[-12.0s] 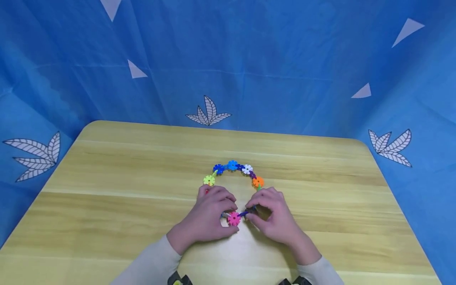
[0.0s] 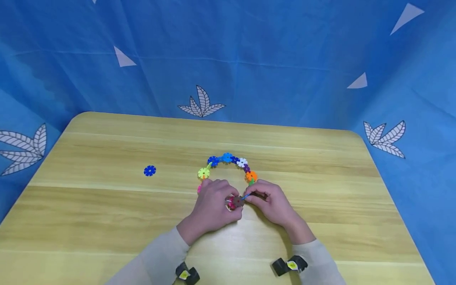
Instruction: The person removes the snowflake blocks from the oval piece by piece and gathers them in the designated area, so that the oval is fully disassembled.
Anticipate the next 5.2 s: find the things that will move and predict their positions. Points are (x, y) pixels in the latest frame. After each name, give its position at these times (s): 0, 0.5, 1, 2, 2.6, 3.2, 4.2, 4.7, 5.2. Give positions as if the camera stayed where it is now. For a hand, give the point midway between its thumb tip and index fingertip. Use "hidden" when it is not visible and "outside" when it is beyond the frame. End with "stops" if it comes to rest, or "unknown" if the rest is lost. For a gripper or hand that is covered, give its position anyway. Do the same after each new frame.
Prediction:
brown snowflake block: (238, 201) (234, 201) (221, 200) (164, 171) (136, 167) (129, 169) stops
left hand: (241, 203) (238, 203) (226, 200) (170, 172) (142, 167) (135, 169) (134, 166) (148, 164) (191, 173)

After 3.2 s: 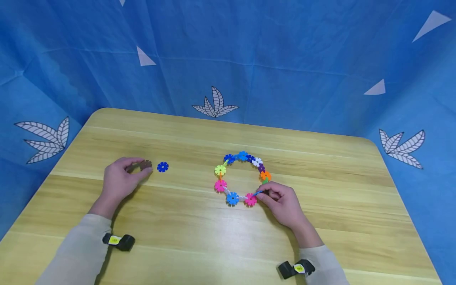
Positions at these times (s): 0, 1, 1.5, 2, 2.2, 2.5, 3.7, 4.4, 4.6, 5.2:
light blue snowflake block: (258, 193) (258, 194) (258, 193) (258, 193) (259, 193) (258, 192) (255, 192) (244, 197) stops
left hand: (150, 165) (149, 162) (163, 160) (204, 171) (221, 176) (236, 181) (253, 195) (240, 198) (241, 199) (245, 200)
right hand: (258, 194) (258, 194) (258, 194) (258, 194) (259, 194) (258, 193) (257, 194) (252, 200) stops

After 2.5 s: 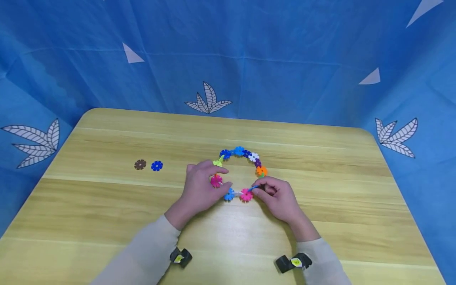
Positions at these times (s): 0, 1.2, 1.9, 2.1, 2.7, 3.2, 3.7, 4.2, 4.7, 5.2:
light blue snowflake block: (254, 188) (251, 187) (239, 193) (239, 194) (240, 194) (240, 195) (217, 183) (198, 182) (171, 178) (142, 172)
left hand: (231, 178) (249, 191) (236, 194) (236, 195) (241, 196) (240, 197) (218, 186) (199, 183) (173, 180) (145, 174)
right hand: (254, 189) (253, 190) (248, 196) stops

